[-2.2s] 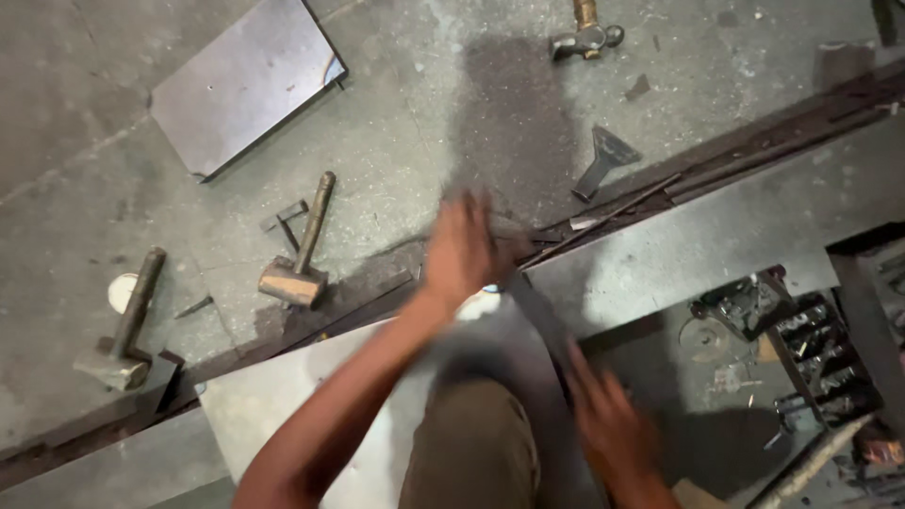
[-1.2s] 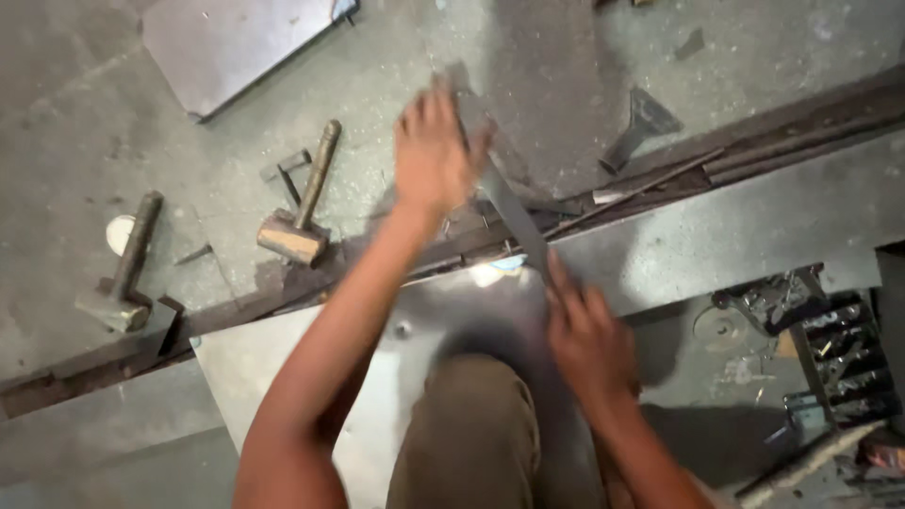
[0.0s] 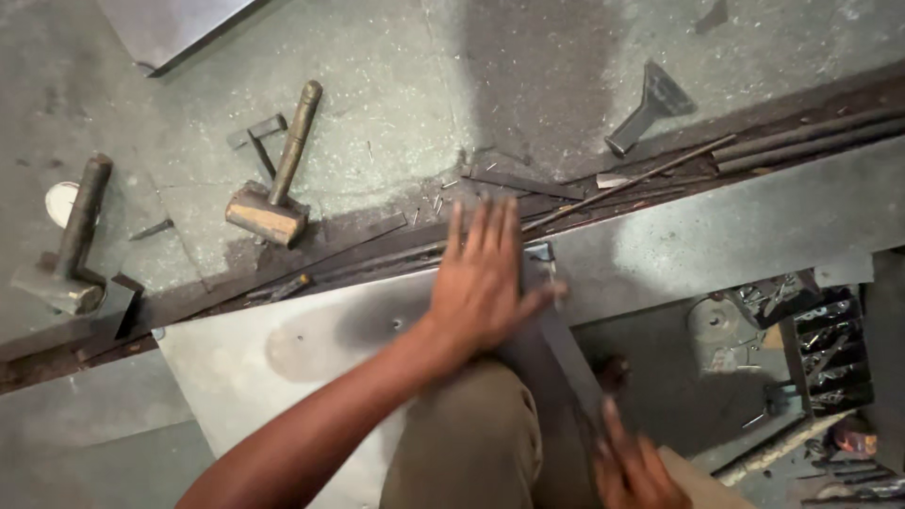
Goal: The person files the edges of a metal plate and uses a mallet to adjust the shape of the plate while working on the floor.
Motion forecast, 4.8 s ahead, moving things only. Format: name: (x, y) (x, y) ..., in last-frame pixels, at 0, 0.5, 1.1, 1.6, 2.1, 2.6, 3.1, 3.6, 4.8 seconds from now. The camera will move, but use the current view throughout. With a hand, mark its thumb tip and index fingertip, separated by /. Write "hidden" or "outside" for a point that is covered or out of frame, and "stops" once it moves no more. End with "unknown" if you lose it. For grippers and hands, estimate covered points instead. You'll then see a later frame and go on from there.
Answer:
long flat metal file: (568, 353) (570, 349) (565, 337) (584, 287) (577, 264) (557, 238) (545, 270) (618, 355) (561, 212)
left hand: (547, 256)/(497, 178) (559, 260)/(508, 172) (550, 269)/(500, 174) (387, 210)/(366, 203) (395, 209)/(376, 209) (396, 204)/(380, 210) (391, 205)/(378, 220) (392, 207)/(380, 223) (393, 206)/(381, 214)
right hand: (594, 414)/(601, 386) (594, 413)/(597, 372) (595, 408)/(597, 370) (583, 339)/(587, 271) (572, 338)/(576, 271) (559, 303)/(566, 232) (534, 329)/(570, 258) (601, 393)/(603, 322) (554, 243)/(557, 169)

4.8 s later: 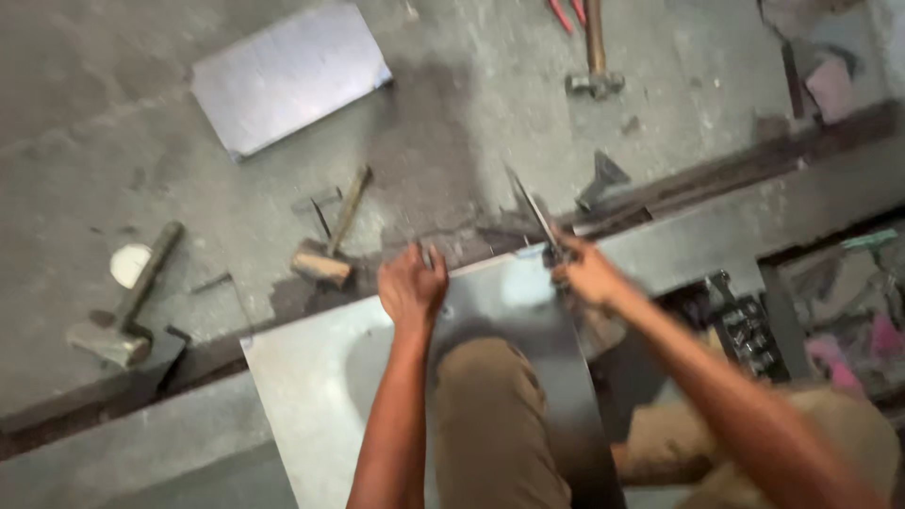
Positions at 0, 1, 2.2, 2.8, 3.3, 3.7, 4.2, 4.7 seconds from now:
long flat metal file: (554, 246) (574, 253) (665, 265) (555, 297) (580, 308) (553, 321) (654, 233) (660, 249)
small rectangular metal plate: (290, 78) (290, 78) (290, 78) (290, 78) (290, 78) (290, 78) (290, 78) (315, 108)
left hand: (433, 250)/(420, 259) (437, 249)/(425, 260) (433, 248)/(421, 257) (429, 249)/(418, 259) (427, 252)/(417, 261) (424, 250)/(414, 260) (392, 182)/(366, 172) unknown
right hand: (553, 267)/(547, 219) (584, 271)/(550, 247) (652, 287)/(592, 255) (576, 341)/(551, 273) (572, 327)/(567, 269) (533, 335)/(560, 272) (635, 258)/(666, 241) (676, 320)/(705, 323)

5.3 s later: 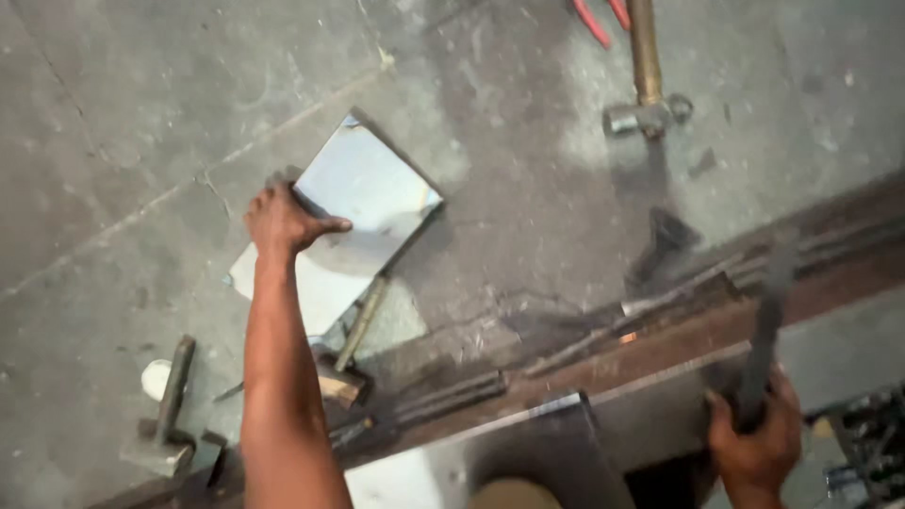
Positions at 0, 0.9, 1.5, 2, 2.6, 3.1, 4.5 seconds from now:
long flat metal file: (759, 361) (765, 439) (629, 428) (631, 429) (605, 340) (621, 394) (625, 470)
small rectangular metal plate: (337, 229) (512, 426) (523, 413) (527, 429) (533, 437) stops
left hand: (360, 219)/(293, 169) (468, 428)/(428, 397) (470, 365)/(448, 380) (468, 375)/(457, 395) (476, 379)/(463, 393) stops
right hand: (709, 394)/(766, 380) (731, 469)/(764, 434) (631, 443)/(633, 400) (634, 443)/(628, 401) (619, 390)/(620, 347) (623, 425)/(629, 384) (627, 471)/(630, 433)

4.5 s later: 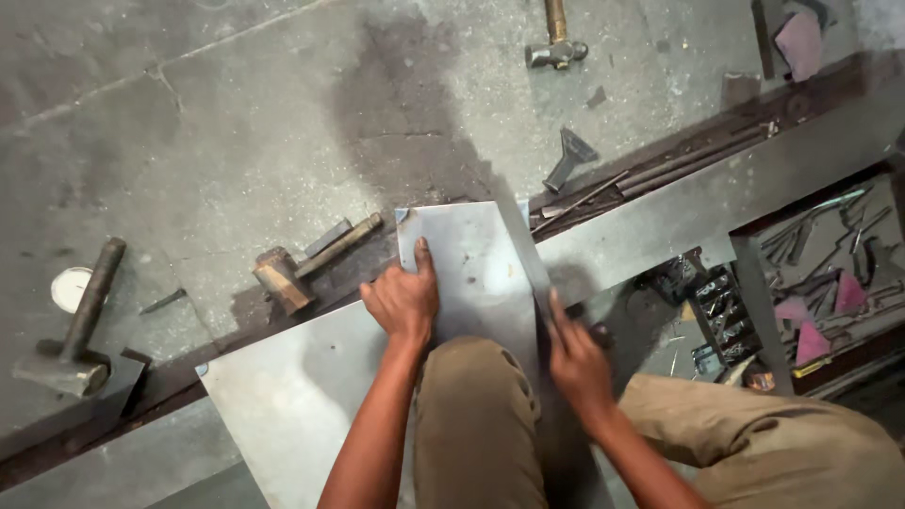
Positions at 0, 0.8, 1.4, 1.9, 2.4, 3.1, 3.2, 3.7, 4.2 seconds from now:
long flat metal file: (544, 297) (539, 196) (603, 338) (566, 334) (529, 261) (525, 297) (527, 234) (537, 254) (554, 204)
left hand: (422, 242)/(405, 280) (416, 241)/(397, 277) (411, 265)/(393, 285) (419, 264)/(402, 290) (416, 259)/(395, 281) (420, 266)/(399, 288) (418, 264)/(398, 285) (418, 273)/(398, 294) (420, 272)/(398, 286)
right hand: (546, 301)/(547, 263) (525, 199)/(541, 149) (586, 359)/(572, 295) (545, 325)/(547, 273) (523, 305)/(539, 265) (513, 331)/(534, 272) (511, 273)/(535, 234) (533, 293)/(529, 250) (543, 221)/(546, 176)

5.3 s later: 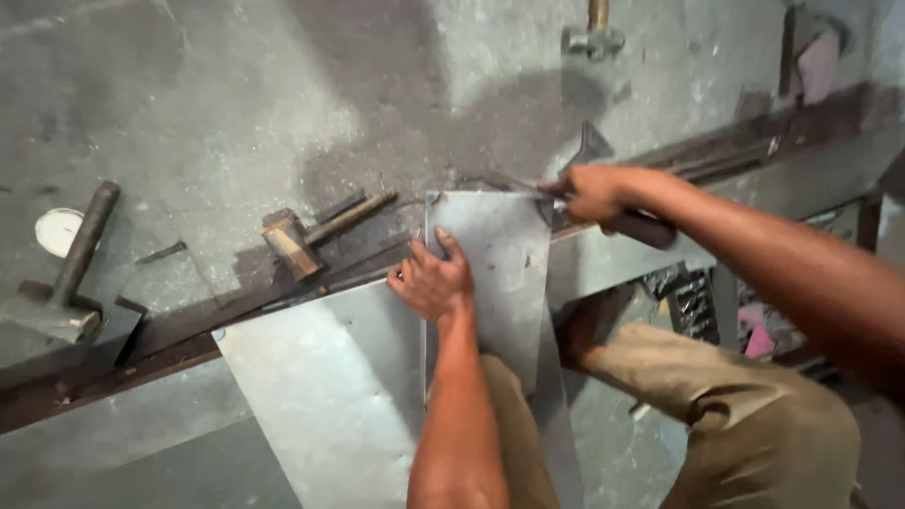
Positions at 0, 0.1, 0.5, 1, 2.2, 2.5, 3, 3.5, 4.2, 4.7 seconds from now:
long flat metal file: (577, 204) (629, 209) (587, 212) (597, 216) (572, 219) (561, 251) (549, 238) (547, 185) (599, 160) (721, 259)
small rectangular metal plate: (485, 294) (486, 296) (484, 296) (488, 296) (481, 299) (479, 300) (476, 297) (475, 295) (474, 291) (444, 286)
left hand: (439, 232)/(422, 250) (441, 230)/(422, 248) (439, 231)/(422, 248) (443, 229)/(426, 247) (440, 229)/(422, 244) (437, 228)/(417, 245) (436, 230)/(416, 247) (435, 228)/(414, 243) (434, 224)/(413, 242) (472, 210)/(443, 207)
right hand: (586, 218)/(545, 190) (632, 225)/(578, 195) (581, 234)/(541, 193) (614, 240)/(571, 202) (563, 268)/(573, 197) (565, 299)/(563, 231) (536, 256)/(555, 213) (525, 212)/(571, 161) (598, 187)/(613, 151) (708, 291)/(735, 254)

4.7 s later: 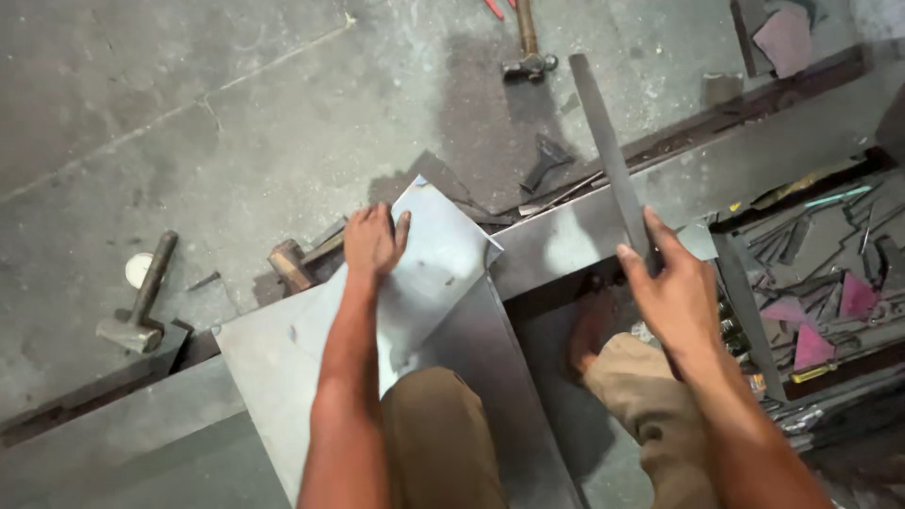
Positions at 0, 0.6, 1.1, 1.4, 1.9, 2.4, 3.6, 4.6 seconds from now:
long flat metal file: (631, 219) (602, 284) (587, 291) (596, 296) (572, 288) (506, 297) (504, 286) (521, 320)
small rectangular metal plate: (396, 283) (399, 294) (402, 295) (398, 274) (393, 312) (394, 317) (400, 325) (396, 328)
left hand: (410, 212)/(391, 215) (433, 209)/(415, 224) (434, 201)/(416, 220) (422, 183)/(409, 204) (414, 218)/(397, 237) (413, 233)/(403, 252) (427, 238)/(419, 262) (428, 240)/(415, 264)
right hand: (621, 252)/(649, 214) (602, 321)/(623, 275) (587, 330)/(607, 283) (591, 329)/(612, 283) (577, 325)/(588, 273) (512, 302)/(510, 268) (510, 296)/(507, 261) (523, 317)/(522, 281)

